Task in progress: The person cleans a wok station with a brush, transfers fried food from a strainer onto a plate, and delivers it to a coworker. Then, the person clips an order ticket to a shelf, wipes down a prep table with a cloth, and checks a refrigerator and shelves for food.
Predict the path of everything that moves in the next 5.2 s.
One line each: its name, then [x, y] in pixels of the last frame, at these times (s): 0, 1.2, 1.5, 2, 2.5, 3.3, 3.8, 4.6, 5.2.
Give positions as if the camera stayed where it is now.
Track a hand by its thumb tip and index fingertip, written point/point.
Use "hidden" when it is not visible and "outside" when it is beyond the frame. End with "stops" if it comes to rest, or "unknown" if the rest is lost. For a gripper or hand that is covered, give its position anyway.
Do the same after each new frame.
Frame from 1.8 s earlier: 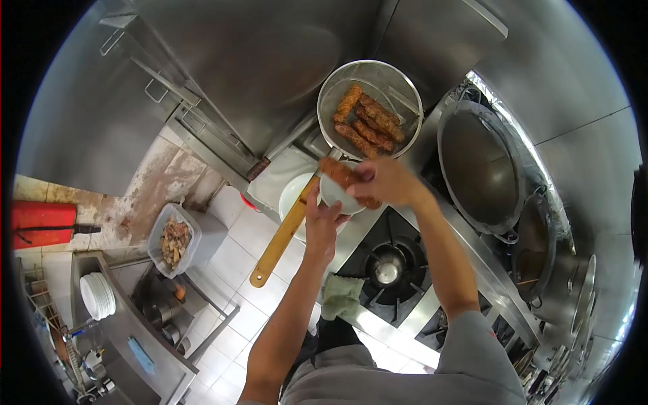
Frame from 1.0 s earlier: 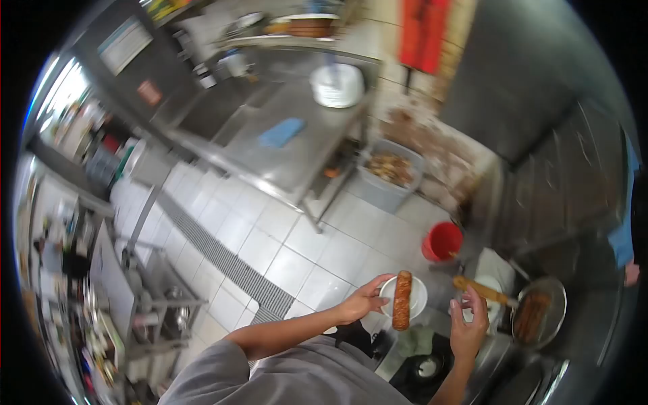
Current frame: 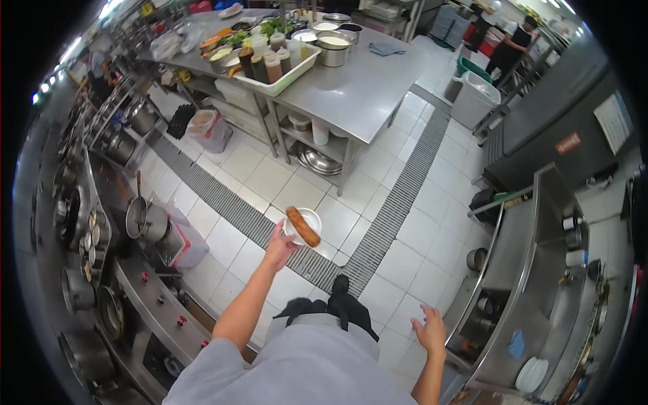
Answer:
left hand: [295, 236]/[288, 220] [292, 123]/[291, 120] [289, 123]/[289, 121] [283, 154]/[284, 154] [339, 225]/[336, 226] outside outside outside outside
right hand: [414, 322]/[424, 307] [360, 304]/[368, 306] [364, 289]/[373, 292] [353, 317]/[360, 320] [353, 364]/[357, 367] outside outside outside outside

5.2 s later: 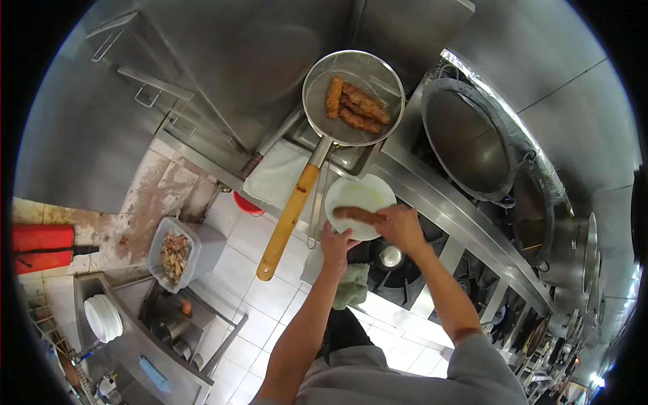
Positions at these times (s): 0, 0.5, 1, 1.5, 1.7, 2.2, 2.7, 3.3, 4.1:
white plate: [360, 207] [364, 217] [358, 183] [358, 184] [360, 183] [359, 184] [358, 193] [356, 183] [361, 195]
fried meat roll: [359, 215] [361, 231] [358, 196] [358, 197] [358, 195] [357, 197] [356, 207] [355, 196] [360, 210]
fried meat roll: [366, 103] [362, 100] [361, 172] [366, 181] [366, 179] [363, 184] [364, 195] [361, 184] [367, 196]
fried meat roll: hidden hidden [363, 96] [356, 96] [358, 97] [365, 168] [366, 177] [363, 166] [366, 179]
left hand: [351, 231]/[342, 218] [354, 244]/[342, 227] [351, 211]/[339, 195] [351, 212]/[339, 196] [352, 210]/[340, 194] [351, 212]/[340, 196] [350, 220]/[337, 204] [349, 211]/[336, 194] [354, 223]/[341, 208]
right hand: [378, 223]/[380, 215] [377, 117]/[384, 107] [378, 175]/[375, 163] [362, 111]/[373, 102] [359, 110]/[369, 108] [378, 141]/[384, 137] [344, 95]/[359, 86] [349, 90]/[356, 84] [333, 94]/[351, 88]

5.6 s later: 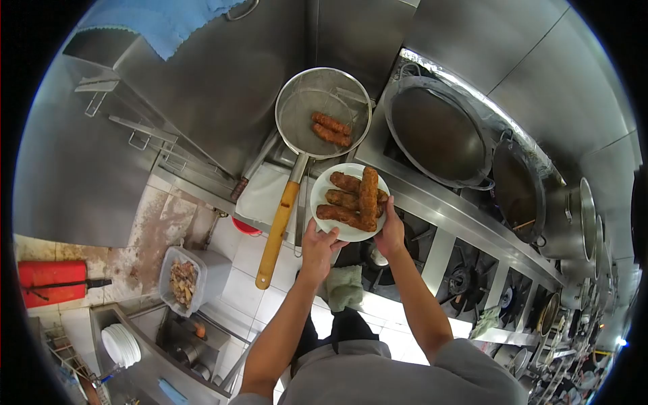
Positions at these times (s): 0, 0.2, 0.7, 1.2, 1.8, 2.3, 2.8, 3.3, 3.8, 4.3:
white plate: [350, 202] [351, 196] [298, 174] [278, 180] [290, 172] [288, 179] [290, 175] [292, 164] [292, 170] [323, 199]
fried meat roll: [344, 217] [343, 210] [286, 188] [268, 194] [282, 184] [278, 191] [279, 188] [283, 176] [282, 186] [303, 212]
fried meat roll: [348, 200] [349, 194] [295, 173] [275, 179] [281, 178] [287, 177] [290, 173] [286, 159] [291, 175] hidden
fried meat roll: [354, 186] [358, 181] [305, 159] [284, 166] [279, 161] [300, 167] [302, 165] [301, 156] [300, 146] hidden
golden fried meat roll: [370, 197] [371, 196] [318, 176] [297, 181] [303, 192] [309, 181] [312, 179] [309, 180] [312, 172] [329, 201]
fried meat roll: [331, 136] [331, 136] [331, 136] [318, 137] [280, 175] [289, 175] [291, 173] [289, 168] [284, 176] [305, 197]
fried meat roll: [331, 124] [331, 124] [331, 124] [331, 124] [331, 124] [323, 120] [322, 121] [294, 140] [305, 166] [320, 182]
left hand: [337, 229]/[328, 213] [332, 223]/[327, 205] [277, 199]/[274, 181] [256, 203]/[254, 186] [269, 194]/[269, 178] [266, 201]/[265, 185] [267, 195]/[267, 180] [271, 185]/[271, 171] [267, 195]/[267, 178] [288, 222]/[287, 193]
right hand: [392, 199]/[373, 199] [397, 199]/[377, 196] [362, 134]/[362, 131] [327, 144]/[330, 135] [300, 167]/[282, 165] [327, 113]/[331, 96] [326, 130]/[319, 103] [304, 149]/[294, 111] [381, 220]/[383, 198] [340, 296]/[345, 286]

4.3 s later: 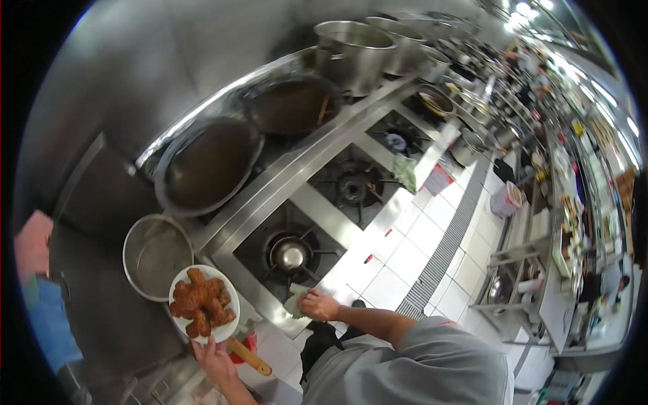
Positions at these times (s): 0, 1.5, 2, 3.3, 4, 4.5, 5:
white plate: [205, 304] [540, 258] [557, 308] [539, 404] outside stops
fried meat roll: [210, 323] [535, 258] [555, 304] hidden hidden hidden hidden
fried meat roll: hidden [539, 259] [556, 308] hidden hidden hidden hidden
fried meat roll: hidden [547, 253] [563, 308] hidden hidden hidden hidden
golden fried meat roll: [210, 299] [543, 264] [557, 314] [537, 404] hidden hidden hidden
fried meat roll: [198, 317] [541, 255] [559, 303] [544, 399] outside stops
fried meat roll: [195, 298] [541, 257] [557, 308] [541, 402] outside stops
left hand: [211, 340]/[193, 327] [534, 255]/[534, 248] [556, 299]/[557, 296] [545, 395]/[545, 395] outside stops
right hand: [309, 313]/[301, 306] [461, 382]/[459, 386] [377, 367]/[374, 369] outside outside outside outside

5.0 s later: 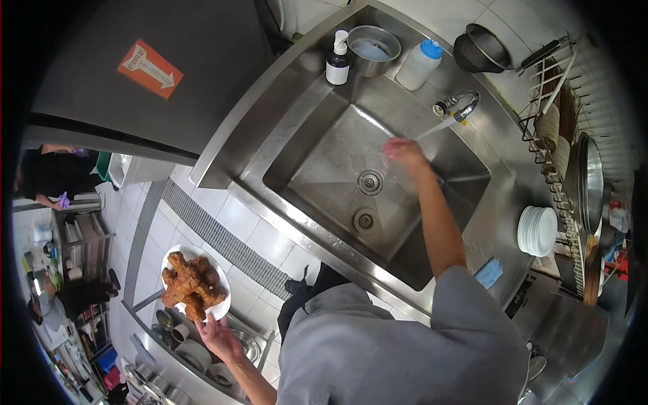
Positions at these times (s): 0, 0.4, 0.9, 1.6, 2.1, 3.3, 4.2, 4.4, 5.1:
white plate: [196, 285] [198, 280] [201, 279] [197, 281] [196, 278] [199, 285] [196, 279] [196, 281] [138, 301]
fried meat roll: [193, 302] [196, 297] [198, 299] [195, 301] [195, 295] [195, 301] [193, 296] [192, 296] [139, 308]
fried meat roll: [183, 283] [187, 279] [189, 282] [188, 285] [188, 276] [186, 282] [185, 277] [185, 279] [134, 296]
left hand: [209, 318]/[195, 308] [211, 315]/[196, 305] [208, 316]/[196, 308] [210, 317]/[195, 305] [206, 315]/[192, 303] [209, 317]/[197, 307] [205, 312]/[194, 302] [204, 314]/[194, 304] [148, 323]/[142, 315]
right hand: [390, 151]/[384, 146] [417, 123]/[416, 121] [367, 47]/[362, 39] [366, 36]/[370, 30] [436, 124]/[427, 120] [421, 138]/[413, 135] [433, 149]/[441, 144] [420, 184]/[427, 179] [357, 193]/[363, 170]

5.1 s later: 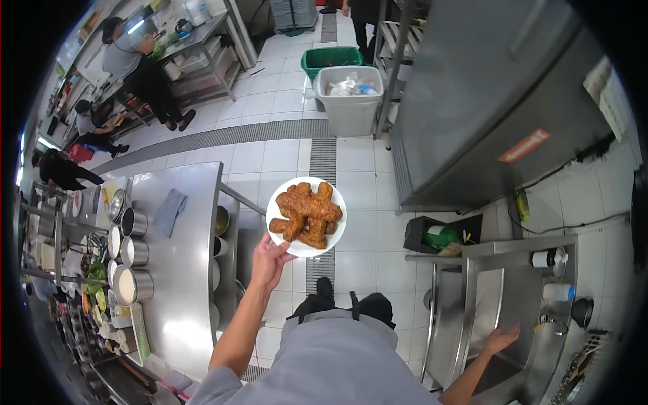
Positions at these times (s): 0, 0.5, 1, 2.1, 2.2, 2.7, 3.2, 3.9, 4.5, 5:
white plate: [306, 217] [226, 146] [170, 157] [142, 120] [142, 123] [126, 138] [103, 144] [88, 163] [80, 168] [73, 175]
fried meat roll: [297, 233] [223, 161] [173, 167] [146, 123] [145, 125] [129, 138] [105, 144] [89, 163] [81, 169] [74, 176]
fried meat roll: [305, 220] [227, 148] [171, 157] [142, 120] [142, 123] [127, 137] [104, 144] [88, 162] [80, 168] [74, 175]
fried meat roll: [305, 191] [219, 128] [158, 151] [132, 122] [132, 126] [118, 142] [97, 149] [84, 167] [77, 171] [71, 178]
golden fried meat roll: [320, 212] [234, 137] [172, 148] [142, 116] [142, 119] [126, 134] [103, 141] [88, 160] [80, 166] [74, 173]
fried meat roll: [296, 221] [219, 152] [167, 164] [140, 125] [140, 127] [125, 141] [102, 147] [87, 165] [79, 171] [73, 177]
fried meat roll: [309, 207] [225, 136] [165, 152] [137, 120] [137, 124] [123, 138] [101, 145] [87, 163] [79, 169] [73, 175]
left hand: [288, 243]/[284, 226] [216, 172]/[212, 163] [174, 172]/[169, 172] [146, 124]/[143, 130] [145, 125]/[142, 132] [128, 139]/[127, 146] [105, 144]/[103, 151] [88, 163]/[87, 169] [80, 169]/[80, 173] [73, 177]/[73, 180]
right hand: [503, 327]/[518, 321] [432, 196]/[436, 181] [295, 105]/[296, 100] [276, 72]/[277, 73] [252, 63]/[252, 63] [229, 87]/[228, 90] [217, 94]/[219, 96] [142, 121]/[144, 121] [143, 120]/[145, 121] [112, 136]/[113, 136]

